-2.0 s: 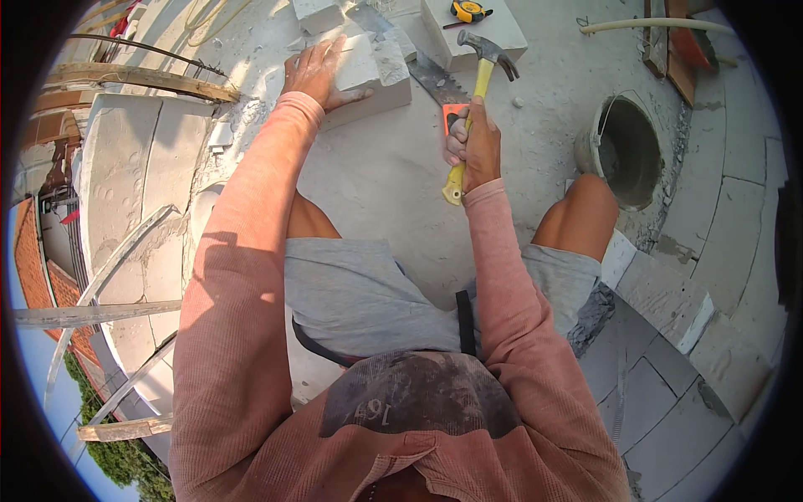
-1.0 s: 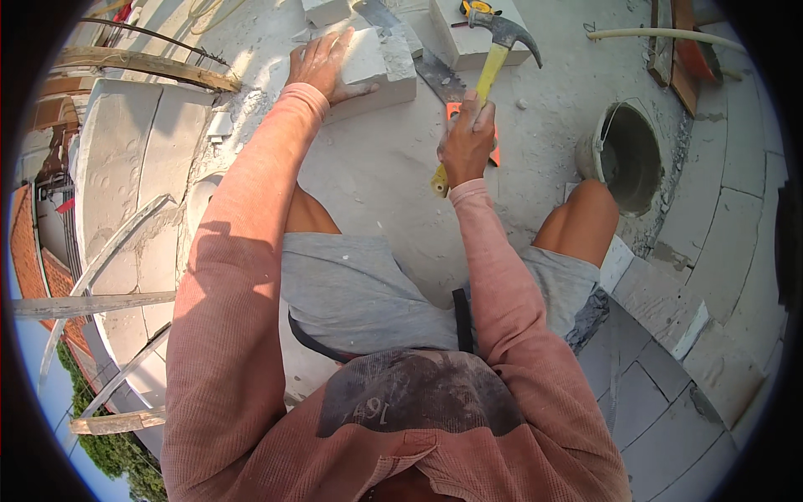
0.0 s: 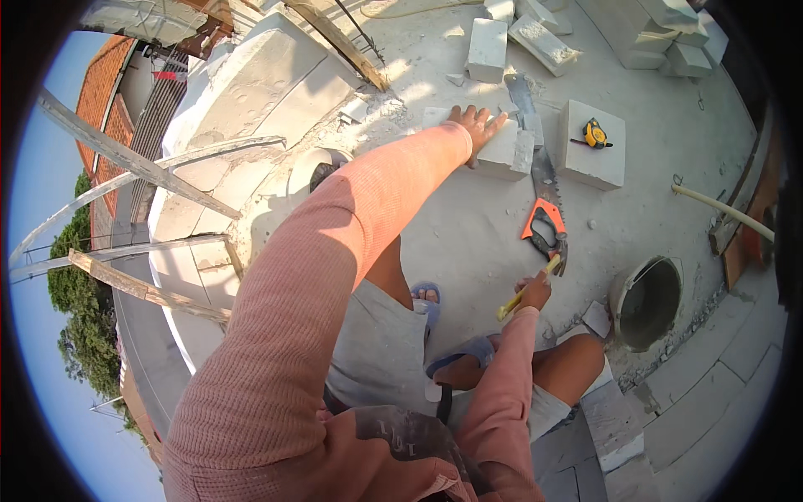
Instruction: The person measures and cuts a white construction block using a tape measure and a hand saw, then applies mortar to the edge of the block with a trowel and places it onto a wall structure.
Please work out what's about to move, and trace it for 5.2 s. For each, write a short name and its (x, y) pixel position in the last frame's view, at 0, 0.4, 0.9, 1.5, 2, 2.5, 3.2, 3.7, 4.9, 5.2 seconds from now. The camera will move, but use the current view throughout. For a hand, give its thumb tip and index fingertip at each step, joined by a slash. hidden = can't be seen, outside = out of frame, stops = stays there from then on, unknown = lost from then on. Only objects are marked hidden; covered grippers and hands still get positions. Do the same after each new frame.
claw hammer with yellow handle: (534, 282) (533, 269) (532, 250) stops
white notched construction block: (492, 143) (474, 235) (316, 198) (240, 139) (138, 204) hidden (105, 43) (125, 47) (167, 47) (176, 46)
left hand: (470, 165)/(501, 112) (418, 210)/(431, 223) (278, 214)/(318, 221) (208, 169)/(249, 171) (159, 241)/(210, 226) (107, 120)/(160, 87) (178, 242)/(215, 245) (175, 239)/(209, 241) (172, 226)/(210, 233) (177, 223)/(217, 235)
right hand: (543, 263)/(535, 269) (569, 256)/(558, 261) (287, 175)/(364, 163) (197, 146)/(244, 86) (42, 259)/(84, 147) unknown

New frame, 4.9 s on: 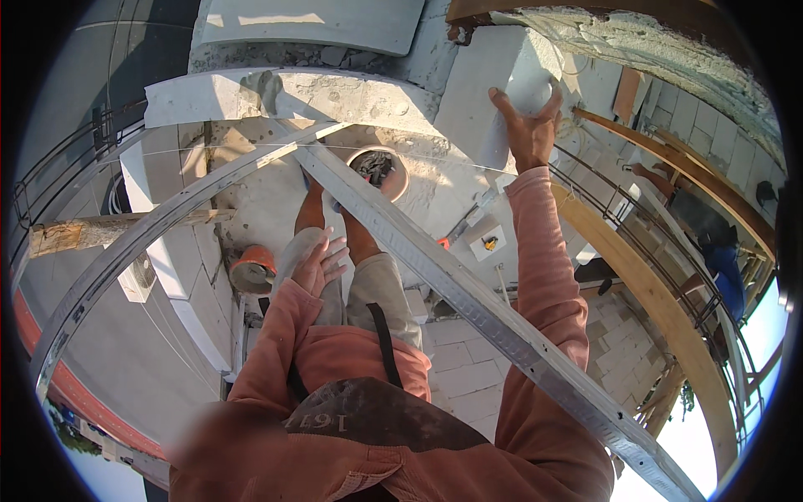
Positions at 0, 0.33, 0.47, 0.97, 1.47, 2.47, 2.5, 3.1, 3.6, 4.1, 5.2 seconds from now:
white notched construction block: (499, 94) (497, 94) (489, 99) (494, 105) (499, 96) (484, 103) (479, 102) (476, 99) (509, 111) (494, 93) (492, 89)
left hand: (323, 234)/(330, 227) (330, 234)/(335, 229) (329, 236)/(333, 231) (329, 241)/(335, 232) (328, 245)/(334, 236) (312, 240)/(319, 235) (311, 240)/(318, 235) (310, 241)/(315, 234) (274, 221)/(290, 268) (525, 80)/(466, 42) (515, 59)/(464, 16)
right hand: (490, 91)/(553, 80) (487, 91)/(553, 77) (475, 94)/(548, 75) (483, 97)/(554, 79) (478, 100)/(553, 80) (486, 112)/(476, 94) (486, 111)/(476, 97) (476, 114)/(471, 98) (567, 164)/(577, 160) (345, 296)/(355, 284) (346, 312)/(347, 304)

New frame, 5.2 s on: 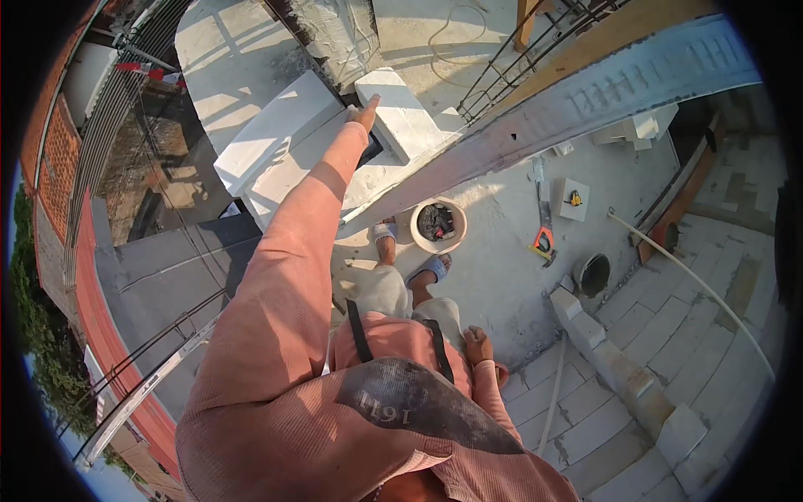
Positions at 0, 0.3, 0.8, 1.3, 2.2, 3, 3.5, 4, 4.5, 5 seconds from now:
white notched construction block: (399, 113) (402, 115) (397, 118) (396, 120) (399, 118) (400, 121) (377, 98) (396, 116) stops
left hand: (379, 91)/(349, 101) (367, 81)/(350, 99) (375, 80)/(357, 85) (371, 83)/(351, 93) (393, 104)/(367, 105) (395, 120)/(369, 95) (383, 126)/(376, 100) (389, 128)/(374, 109) (391, 130)/(379, 117) (386, 130)/(368, 97)
right hand: (466, 326)/(470, 323) (458, 271)/(470, 263) (399, 171)/(448, 144) (399, 162)/(436, 134) (442, 305)/(456, 296) (417, 313)/(424, 311) (429, 312)/(434, 313) (451, 321)/(450, 323) (453, 327)/(453, 324) (451, 315)/(453, 316)

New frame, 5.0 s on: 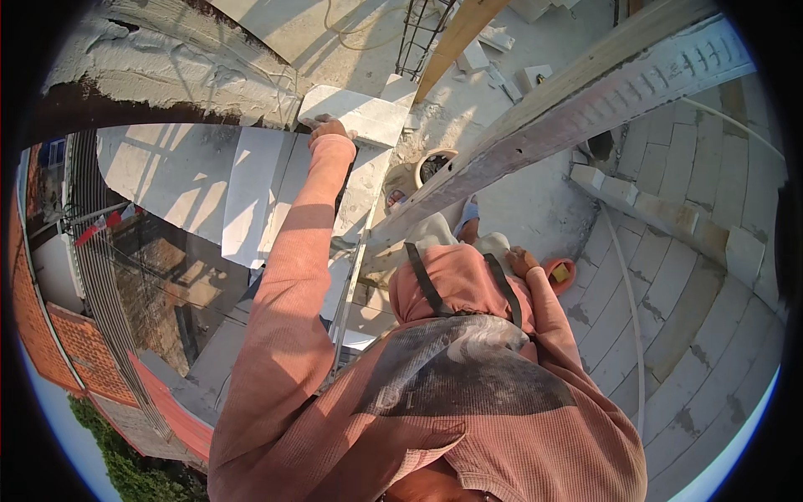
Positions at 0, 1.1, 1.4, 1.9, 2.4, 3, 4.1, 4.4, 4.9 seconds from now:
white notched construction block: (355, 115) (356, 113) (353, 114) (299, 106) (289, 105) (353, 116) stops
left hand: (354, 131)/(318, 114) (356, 128)/(329, 119) (341, 132)/(327, 120) (317, 134)/(300, 117) (320, 121)/(310, 114) (353, 129)/(322, 116) (356, 134)/(325, 120) (357, 132)/(326, 118) (356, 131)/(332, 123)
right hand: (503, 249)/(505, 247) (508, 251)/(507, 247) (504, 256)/(504, 250) (495, 234)/(495, 233) (495, 235)/(496, 235) (532, 230)/(527, 235) stops

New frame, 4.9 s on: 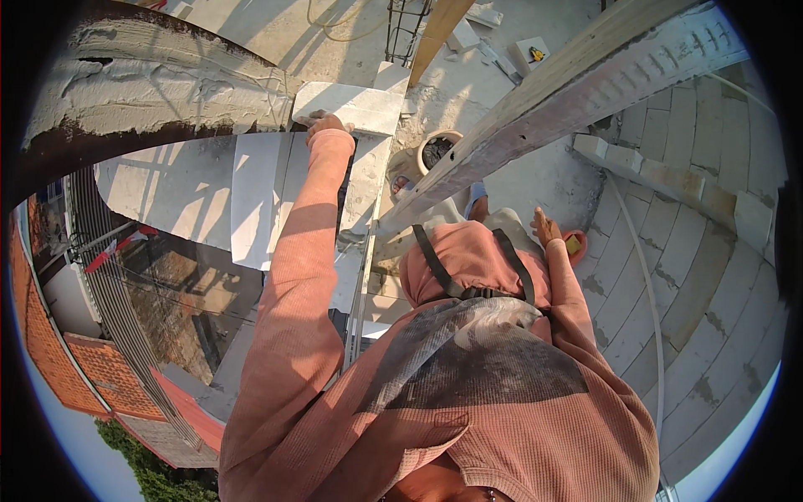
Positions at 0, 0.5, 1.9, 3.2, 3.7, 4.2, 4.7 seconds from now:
white notched construction block: (349, 109) (349, 109) (348, 110) (351, 109) (353, 106) (350, 104) (333, 123)
left hand: (353, 124)/(327, 118) (354, 123)/(320, 114) (337, 126)/(322, 123) (329, 141)/(312, 111) (361, 108)/(331, 120) (348, 105)/(345, 113) (301, 146)/(318, 139)
right hand: (534, 205)/(533, 212) (538, 203)/(532, 213) (548, 209)/(544, 216) (545, 211)/(541, 218) (550, 211)/(546, 221) (511, 152)/(509, 142) (356, 123)/(344, 79)

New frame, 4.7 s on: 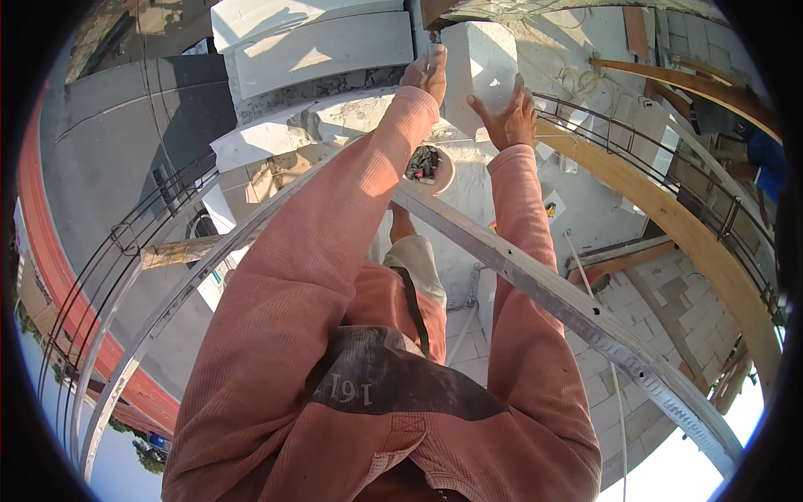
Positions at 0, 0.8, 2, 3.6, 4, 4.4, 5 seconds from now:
white notched construction block: (478, 75) (483, 83) (489, 106) hidden hidden hidden hidden
left hand: (440, 42)/(439, 55) (325, 240)/(326, 242) (554, 149)/(551, 140) (479, 143)/(487, 127) (473, 153)/(477, 137) (502, 154)/(494, 140) (584, 126)/(577, 117)
right hand: (474, 96)/(521, 74) (472, 100)/(528, 68) (576, 236)/(572, 230) (576, 138)/(563, 131) (574, 138)/(562, 130) (582, 138)/(572, 127) (613, 150)/(603, 141)

